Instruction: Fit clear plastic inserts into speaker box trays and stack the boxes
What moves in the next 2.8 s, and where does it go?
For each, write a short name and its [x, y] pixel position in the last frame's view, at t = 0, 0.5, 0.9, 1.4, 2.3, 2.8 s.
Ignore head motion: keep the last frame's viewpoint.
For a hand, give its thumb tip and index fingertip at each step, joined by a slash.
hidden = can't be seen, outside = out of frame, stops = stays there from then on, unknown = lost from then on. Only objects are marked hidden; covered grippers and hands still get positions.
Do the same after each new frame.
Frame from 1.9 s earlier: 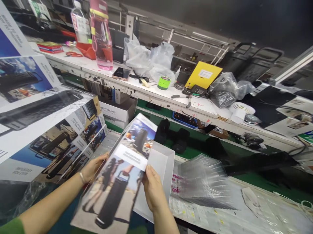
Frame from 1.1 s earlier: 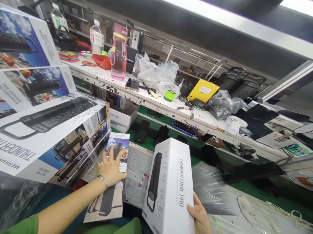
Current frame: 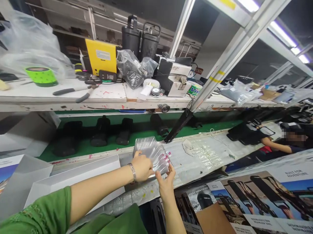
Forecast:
white speaker box tray: [76, 185] [76, 185] [76, 185] [92, 189] [86, 200] [64, 187]
clear plastic insert: [156, 158] [131, 177] [69, 199] [45, 211] [38, 209] [38, 209]
left hand: [157, 172]/[150, 176] [123, 163]/[118, 177] [56, 201]/[51, 192] [42, 204]/[35, 186] [3, 210]/outside outside

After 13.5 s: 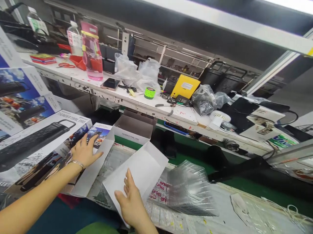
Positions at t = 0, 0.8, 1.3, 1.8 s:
printed speaker box lid: [90, 159] [136, 154] stops
white speaker box tray: [137, 179] [149, 167] stops
clear plastic insert: hidden [201, 191] [200, 189] [210, 192]
left hand: [102, 150]/[98, 136] [193, 207]/[190, 193] [205, 209]/[195, 206] [215, 192]/[210, 194]
right hand: [121, 189]/[133, 170] [209, 209]/[221, 212] [207, 207]/[211, 204] [212, 210]/[223, 204]

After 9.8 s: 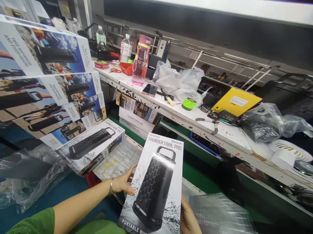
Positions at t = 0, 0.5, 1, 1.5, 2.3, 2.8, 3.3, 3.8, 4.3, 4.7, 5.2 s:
printed speaker box lid: [156, 185] [147, 175] [115, 172] [118, 169] [133, 156] stops
white speaker box tray: hidden hidden [159, 181] [177, 196] [153, 185] [172, 187] [172, 187] [172, 187] [161, 185] [159, 182] [176, 173]
clear plastic insert: hidden hidden hidden hidden hidden outside outside [212, 216] [138, 172] [138, 177] hidden
left hand: [132, 193]/[137, 164] [125, 173]/[134, 165] [106, 158]/[105, 158] [128, 173]/[129, 151] [140, 161]/[143, 147] outside outside [202, 197]/[199, 196] [139, 165]/[135, 150] [146, 161]/[143, 149] [130, 156]/[123, 139]
right hand: [178, 193]/[175, 187] [181, 184]/[174, 178] [140, 186]/[143, 174] [193, 212]/[192, 196] [143, 203]/[146, 204] outside outside [222, 228]/[214, 218] [163, 206]/[162, 202] [166, 204]/[164, 206] [183, 189]/[183, 189]

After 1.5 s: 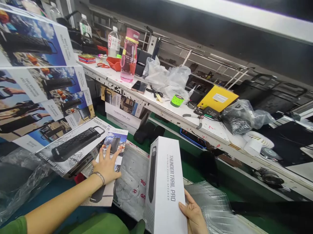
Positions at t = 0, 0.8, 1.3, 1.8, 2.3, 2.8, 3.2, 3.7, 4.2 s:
printed speaker box lid: [108, 168] [123, 153] stops
white speaker box tray: [166, 187] [145, 180] [162, 180] [162, 180] [162, 180] [152, 179] [150, 177] [167, 167] [174, 163]
clear plastic insert: hidden hidden [227, 224] [229, 226] [196, 201] [130, 169] [130, 174] hidden hidden
left hand: [119, 170]/[120, 149] [131, 158]/[134, 144] outside outside [187, 185]/[186, 185] [131, 162]/[126, 148] [137, 158]/[134, 146] [121, 154]/[113, 137] [120, 154]/[114, 138]
right hand: [180, 200]/[180, 186] [135, 198]/[138, 198] outside outside [205, 211]/[199, 203] [154, 199]/[153, 195] [158, 196]/[155, 198] [173, 180]/[173, 181] [179, 175]/[179, 179]

